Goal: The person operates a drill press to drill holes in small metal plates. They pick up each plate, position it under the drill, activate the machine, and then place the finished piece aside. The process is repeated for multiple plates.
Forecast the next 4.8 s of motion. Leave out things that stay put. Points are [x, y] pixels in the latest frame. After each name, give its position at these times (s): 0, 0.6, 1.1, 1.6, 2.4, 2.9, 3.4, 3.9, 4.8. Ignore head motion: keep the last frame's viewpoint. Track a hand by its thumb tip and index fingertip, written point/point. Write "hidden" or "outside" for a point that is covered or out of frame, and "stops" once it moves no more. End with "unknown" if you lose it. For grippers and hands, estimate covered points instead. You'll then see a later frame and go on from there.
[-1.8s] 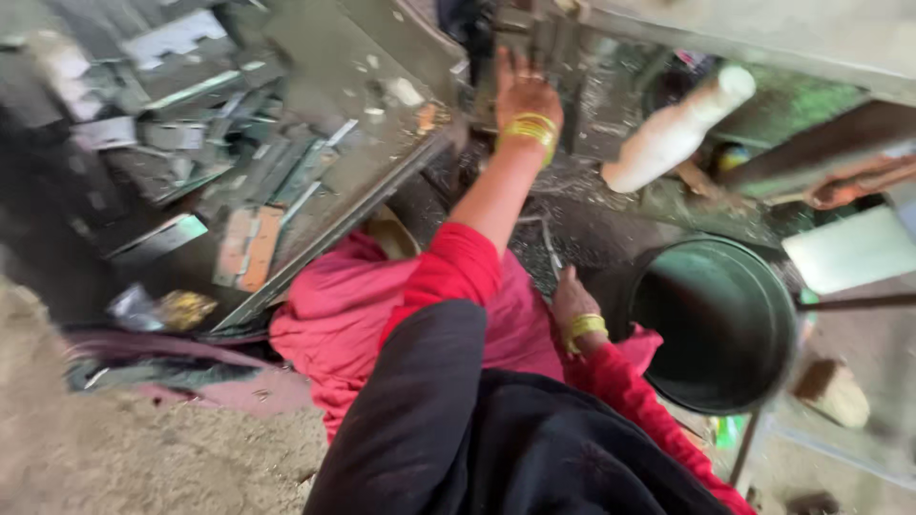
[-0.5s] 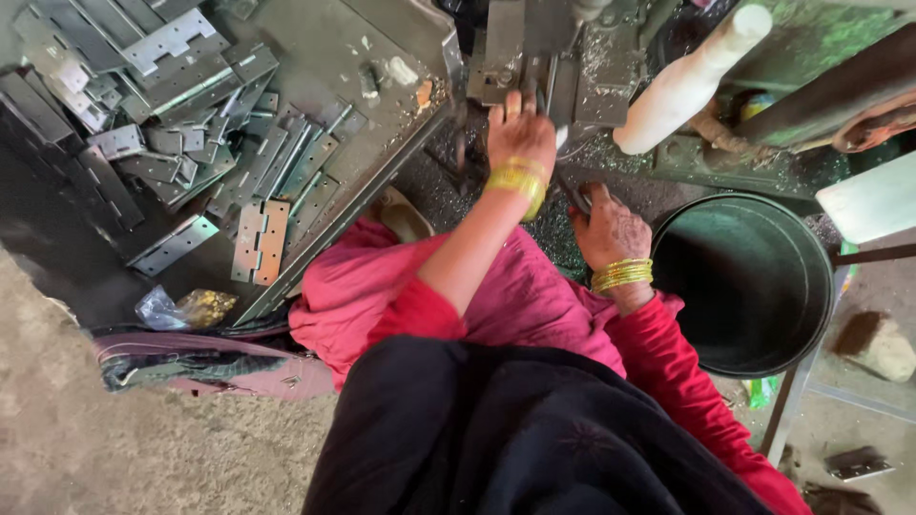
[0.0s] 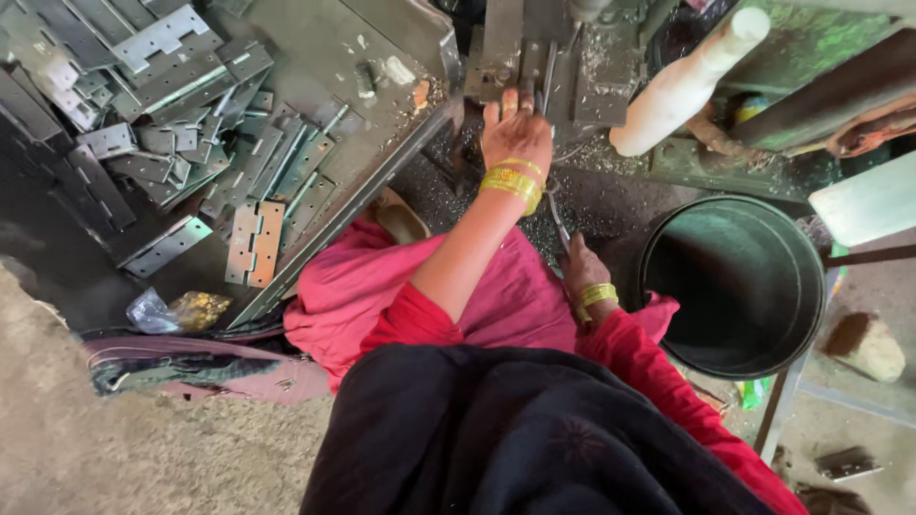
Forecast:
bent metal lever handle: [558, 222] [561, 223] [565, 221] [566, 219] [566, 176] [564, 176] [560, 176] [561, 177] [560, 219]
steel hinge: [538, 74] [546, 54] [550, 40] [518, 34] [546, 21] [546, 21] [546, 21] [546, 21] hidden
steel hinge: hidden hidden hidden hidden hidden hidden [304, 147] [422, 131] [536, 69]
left hand: [537, 128]/[534, 127] [541, 102]/[533, 108] [539, 88]/[534, 90] [531, 57]/[517, 26] [315, 168]/[278, 138] [324, 169]/[306, 150] [307, 172]/[282, 159] [396, 138]/[396, 118] [531, 126]/[532, 120]
right hand: [558, 255]/[572, 236] [562, 246]/[578, 233] [561, 241]/[580, 237] [556, 241]/[574, 236] [607, 171]/[611, 164] [598, 175]/[603, 164] [587, 181]/[595, 173] [581, 184]/[594, 176] [558, 243]/[570, 234]

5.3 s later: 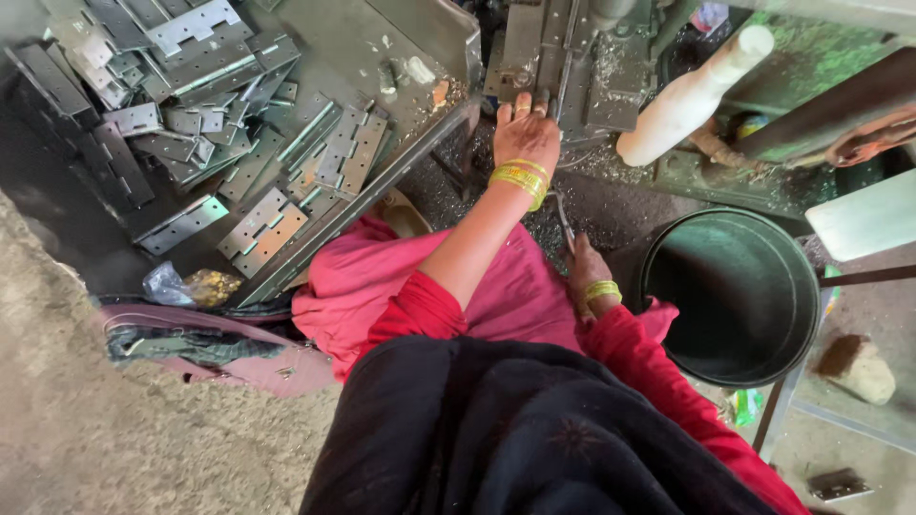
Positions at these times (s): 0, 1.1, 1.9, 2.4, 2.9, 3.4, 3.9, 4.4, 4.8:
bent metal lever handle: [564, 222] [574, 210] [585, 188] [583, 194] [563, 226] [563, 227] [562, 227] [563, 231] [576, 206]
steel hinge: [560, 74] [562, 38] [543, 119] [551, 97] [556, 80] [559, 64] [568, 50] [565, 28] [562, 35]
left hand: [543, 134]/[541, 134] [551, 98]/[546, 97] [535, 152]/[544, 141] [554, 136]/[548, 129] [556, 127]/[547, 128] [557, 110]/[551, 123] [551, 90]/[547, 70] [562, 64]/[544, 38] [418, 143]/[413, 121]
right hand: [560, 245]/[574, 233] [567, 239]/[581, 241] [607, 173]/[618, 161] [597, 188]/[606, 179] [553, 246]/[569, 250] [561, 246]/[577, 241] [564, 245]/[579, 246] [560, 241]/[577, 245] [596, 206]/[614, 195]

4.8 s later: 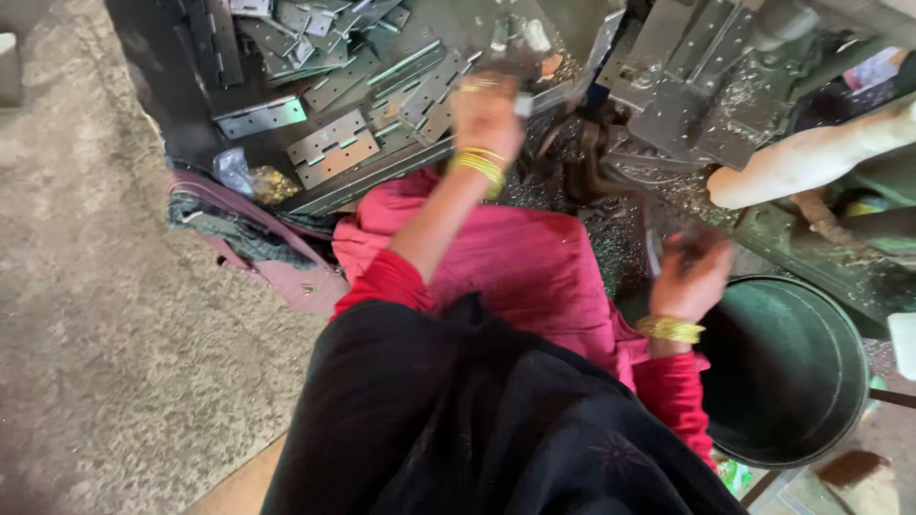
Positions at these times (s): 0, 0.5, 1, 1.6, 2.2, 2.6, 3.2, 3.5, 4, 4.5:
bent metal lever handle: [648, 229] [660, 210] [659, 209] [656, 214] [649, 214] [649, 216] [649, 219] [649, 216] [645, 216] [623, 241]
steel hinge: hidden hidden hidden hidden [496, 61] [505, 64] [494, 66] [642, 96] [672, 94] [674, 91]
shiny steel hinge: [438, 97] [457, 86] [472, 95] [465, 45] [461, 44] [468, 37] [463, 56] stops
left hand: [511, 112]/[514, 88] [441, 113]/[426, 75] [450, 119]/[437, 95] [464, 84]/[458, 57] [475, 74]/[468, 47] [496, 91]/[478, 36] [482, 74]/[465, 62] [594, 115]/[621, 99] [640, 148]/[638, 146] [648, 140]/[642, 148]
right hand: [670, 236]/[693, 231] [705, 204]/[717, 202] [691, 210]/[704, 207] [689, 220]/[698, 212] [678, 220]/[685, 218] [674, 222]/[680, 222] [672, 225]/[679, 222] [668, 226]/[675, 222] [649, 231]/[671, 219] [611, 254]/[620, 262]

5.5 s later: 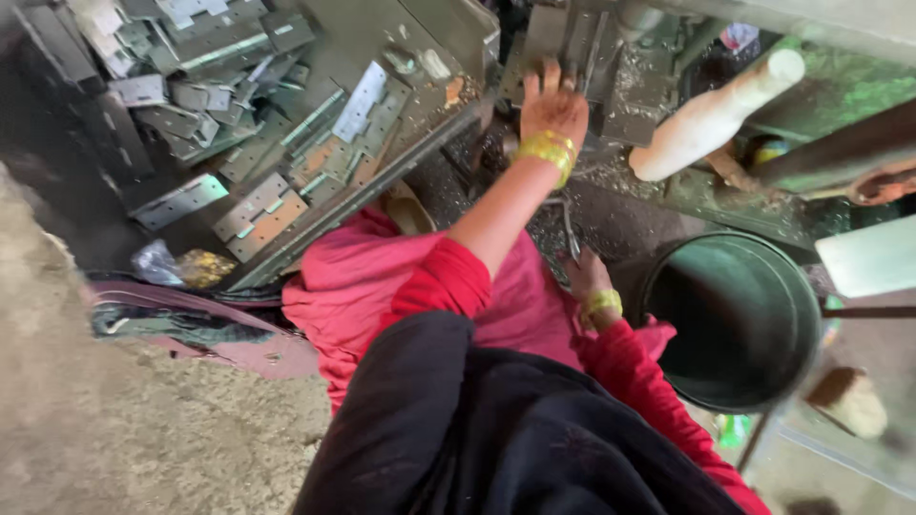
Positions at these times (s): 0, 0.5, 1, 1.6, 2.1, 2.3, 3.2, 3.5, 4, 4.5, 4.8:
bent metal lever handle: [568, 229] [569, 234] [587, 205] [582, 215] [574, 224] [574, 235] [578, 233] [587, 226] [604, 223] [594, 226] [577, 236]
steel hinge: [584, 57] [588, 36] [569, 118] [570, 112] [578, 87] [577, 88] [590, 67] [591, 68] [618, 32] [606, 33] [601, 25]
left hand: [574, 103]/[568, 100] [578, 87]/[572, 75] [569, 143]/[565, 118] [570, 153]/[569, 133] [577, 121]/[573, 96] [569, 130]/[565, 118] [577, 112]/[569, 104] [585, 120]/[572, 112] [600, 101]/[586, 82] [589, 86]/[585, 71] [584, 87]/[581, 70]
right hand: [562, 248]/[576, 250] [559, 253]/[576, 259] [618, 192]/[628, 189] [576, 225]/[596, 207] [570, 247]/[588, 241] [565, 249]/[584, 252] [570, 249]/[587, 254] [576, 246]/[593, 246] [596, 240]/[616, 244] [584, 246]/[600, 251] [566, 255]/[581, 259]

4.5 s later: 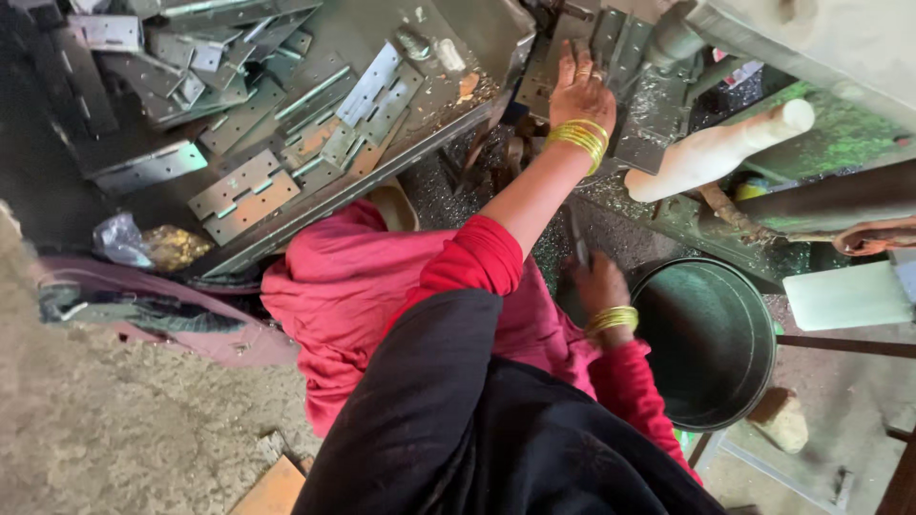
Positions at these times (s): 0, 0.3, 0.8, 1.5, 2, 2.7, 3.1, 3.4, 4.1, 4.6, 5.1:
bent metal lever handle: [578, 237] [560, 245] [586, 211] [583, 210] [582, 215] [582, 217] [581, 229] [565, 230] [552, 240] [546, 238] [543, 242]
steel hinge: [617, 50] [613, 41] [568, 102] outside hidden hidden hidden hidden hidden hidden hidden
shiny steel hinge: [369, 84] [369, 84] [369, 84] [382, 89] [393, 92] [586, 131] [591, 112] [588, 104] [593, 83] [596, 89] [606, 73]
left hand: [595, 100]/[592, 85] [589, 101]/[588, 83] [554, 120]/[554, 97] outside [382, 112]/[361, 89] [570, 146]/[581, 118] [569, 167]/[572, 148] [555, 151]/[551, 144] [561, 123]/[554, 122] [558, 127]/[552, 123] [556, 113]/[553, 105]
right hand: [567, 257]/[581, 262] [548, 263]/[561, 267] [609, 216]/[618, 210] [606, 220]/[614, 218] [609, 223]/[616, 222] [600, 220]/[608, 216] [570, 235]/[593, 219] [553, 257]/[570, 248] [550, 256]/[556, 261] [538, 261]/[548, 267] [532, 263]/[543, 267]

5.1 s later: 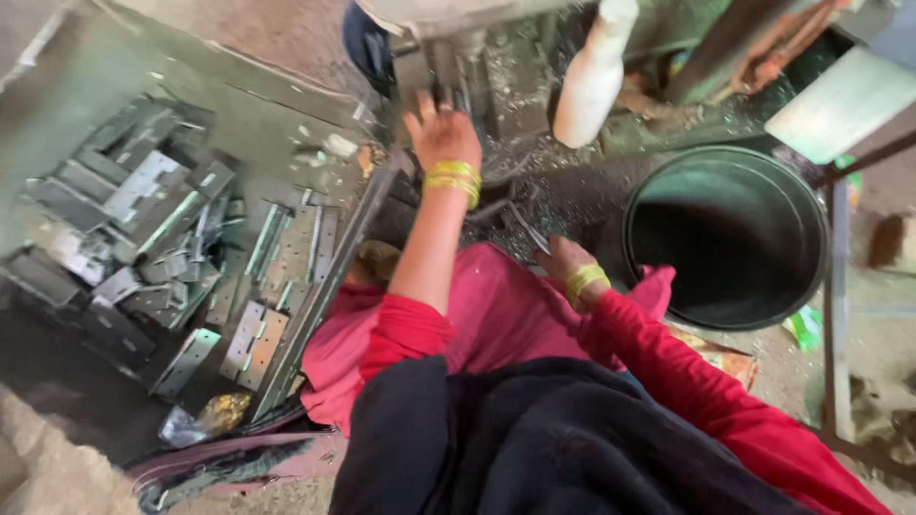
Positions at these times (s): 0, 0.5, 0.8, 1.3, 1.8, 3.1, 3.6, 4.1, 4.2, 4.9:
bent metal lever handle: [530, 229] [522, 233] [511, 165] [516, 162] [516, 193] [534, 226] [532, 218] [533, 214] [531, 216] [533, 228]
shiny steel hinge: [455, 79] [435, 81] [446, 115] [452, 87] [454, 122] [463, 108] [462, 87] [456, 75] [456, 68] [439, 59]
left hand: [459, 125]/[456, 119] [443, 106]/[438, 103] [458, 176]/[447, 144] [470, 124]/[469, 109] [467, 157]/[458, 152] [477, 149]/[468, 137] [469, 131]/[463, 120] [461, 117]/[457, 110] [462, 104]/[453, 89] [460, 100]/[457, 95]
right hand: [530, 253]/[545, 249] [529, 265]/[540, 258] [516, 200]/[532, 179] [516, 185]/[527, 171] [523, 200]/[535, 191] [537, 246]/[556, 247] [539, 245]/[557, 244] [540, 242]/[556, 241] [539, 242]/[556, 240] [535, 249]/[545, 242]

